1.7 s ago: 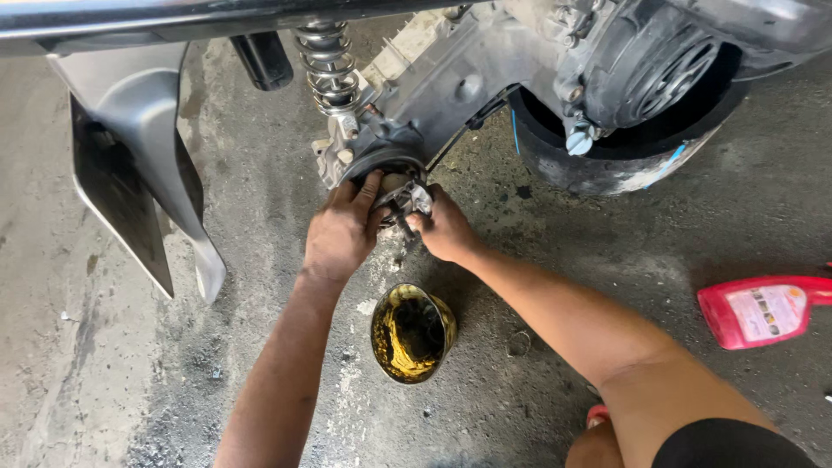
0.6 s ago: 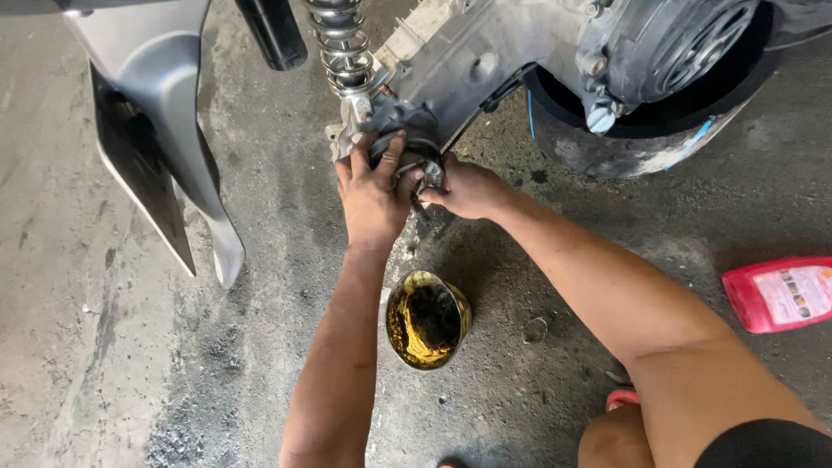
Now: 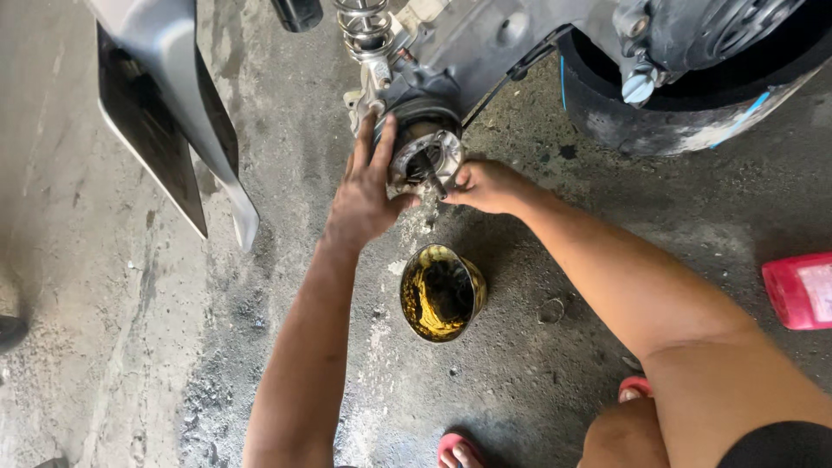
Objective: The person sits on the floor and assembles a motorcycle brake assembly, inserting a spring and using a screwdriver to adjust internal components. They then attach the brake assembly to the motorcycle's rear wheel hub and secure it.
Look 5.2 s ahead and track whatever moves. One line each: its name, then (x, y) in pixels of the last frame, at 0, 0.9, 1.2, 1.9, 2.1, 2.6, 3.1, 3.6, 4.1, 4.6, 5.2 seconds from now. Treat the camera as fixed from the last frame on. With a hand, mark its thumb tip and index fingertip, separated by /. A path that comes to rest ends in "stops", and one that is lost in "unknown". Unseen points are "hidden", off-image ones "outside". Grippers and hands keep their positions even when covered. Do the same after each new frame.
ring-shaped brake shoe assembly: (426, 153) (423, 158) (423, 158) (419, 166) (434, 162) (424, 162) (418, 167) (419, 169) (436, 156) (434, 154) (420, 157)
metal brake lever arm: (426, 214) (411, 203) (407, 195) (399, 176) stops
left hand: (417, 201)/(392, 111) (435, 202)/(381, 188) (440, 178)/(429, 170) (426, 172)/(422, 164) (433, 170)/(431, 163) (424, 181)/(421, 176) (442, 183)/(416, 145) (434, 188)/(420, 179) (450, 164)/(457, 158) (450, 163)/(447, 157) (458, 170)/(441, 160)
right hand: (438, 198)/(452, 189) (478, 219)/(498, 206) (493, 229)/(495, 207) (426, 175)/(402, 150) (444, 168)/(423, 140) (436, 164)/(413, 145) (431, 167)/(409, 148) (428, 167)/(415, 148) (441, 158)/(420, 138) (450, 163)/(425, 133) (387, 134)/(386, 126)

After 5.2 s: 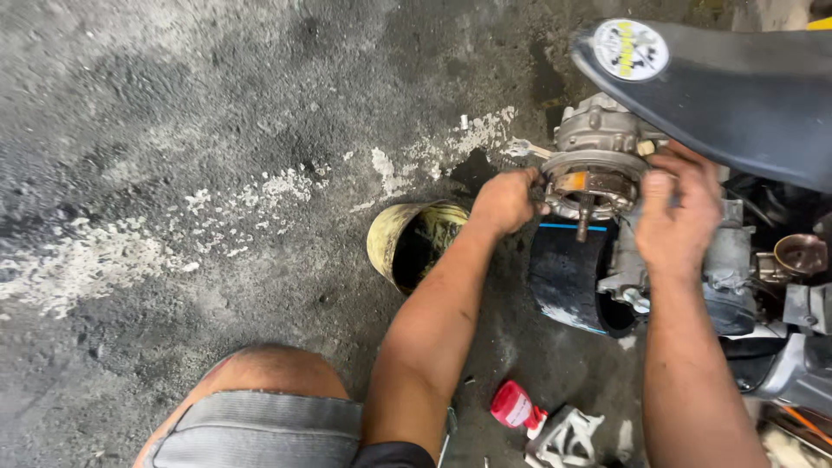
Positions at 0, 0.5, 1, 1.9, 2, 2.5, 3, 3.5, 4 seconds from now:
ring-shaped brake shoe assembly: (590, 192) (590, 192) (591, 196) (596, 199) (595, 197) (608, 209) (585, 216) (627, 291) (632, 286)
left hand: (551, 209)/(540, 180) (536, 191)/(542, 162) (564, 190)/(610, 126) (562, 181)/(598, 156) (565, 176)/(596, 154) (601, 193)/(644, 182) (578, 201)/(584, 185) (615, 286)/(607, 259) (595, 240)/(589, 226)
right hand: (645, 181)/(644, 171) (524, 277)/(529, 275) (529, 201)/(521, 203) (550, 189)/(565, 171) (546, 188)/(566, 173) (544, 188)/(558, 182) (540, 204)/(542, 202) (575, 273)/(587, 251) (598, 294)/(637, 266)

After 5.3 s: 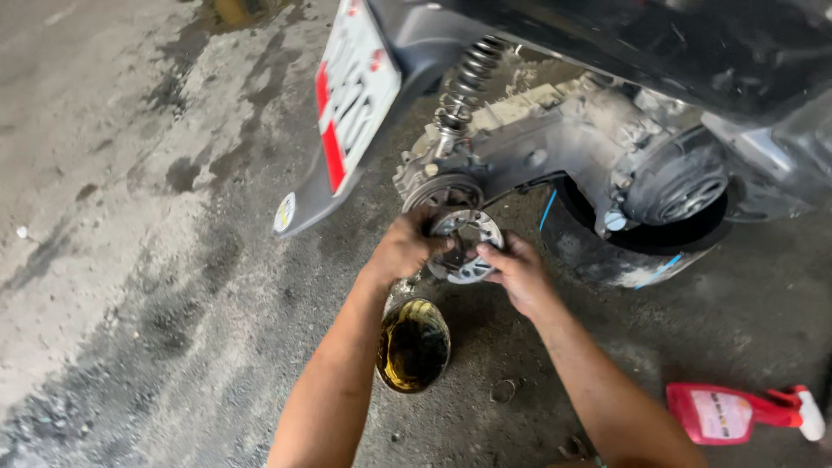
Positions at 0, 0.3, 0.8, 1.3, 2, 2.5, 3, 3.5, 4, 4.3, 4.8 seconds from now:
ring-shaped brake shoe assembly: (464, 244) (461, 237) (457, 230) (459, 226) (452, 228) (449, 223) (446, 225) (448, 227) (448, 225) (447, 228) (458, 222)
left hand: (453, 245)/(448, 215) (455, 219)/(448, 203) (448, 222)/(436, 207) (447, 220)/(438, 201) (440, 224)/(429, 202) (438, 222)/(432, 198) (432, 225)/(424, 198) (432, 226)/(424, 197) (431, 227)/(422, 199) (430, 220)/(425, 195) (431, 221)/(452, 188)
right hand: (480, 248)/(477, 241) (472, 242)/(468, 243) (458, 240)/(461, 235) (458, 234)/(461, 232) (451, 237)/(452, 234) (450, 221)/(454, 224) (438, 232)/(458, 218) (432, 242)/(460, 221) (438, 238)/(462, 222) (443, 246)/(469, 228) (445, 235)/(486, 205)

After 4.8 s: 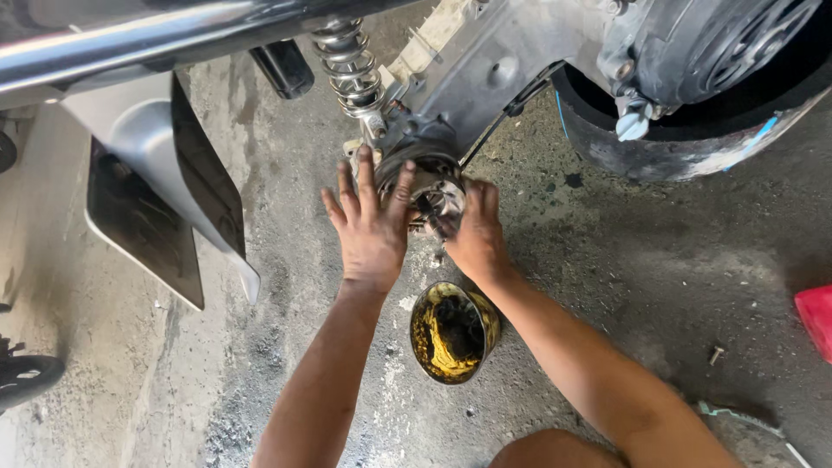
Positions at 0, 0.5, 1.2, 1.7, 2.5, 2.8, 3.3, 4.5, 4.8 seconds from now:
ring-shaped brake shoe assembly: (434, 199) (428, 197) (423, 198) (430, 194) (428, 185) (420, 198) (424, 195) (439, 182) (439, 182)
metal brake lever arm: (435, 248) (435, 248) (435, 248) (435, 248) (435, 248) (435, 248) (435, 248) (423, 213) (419, 204)
left hand: (407, 207)/(406, 167) (405, 224)/(407, 162) (417, 224)/(385, 181) (434, 187)/(368, 163) (437, 201)/(371, 149) (417, 260)/(367, 172) (433, 236)/(368, 191) (472, 220)/(424, 188) (437, 224)/(388, 211)
right hand: (434, 211)/(461, 162) (418, 227)/(462, 152) (411, 237)/(453, 187) (425, 236)/(460, 187) (445, 193)/(453, 161) (450, 234)/(459, 193) (439, 229)/(446, 217) (552, 236)/(566, 211) (575, 217)/(586, 195)

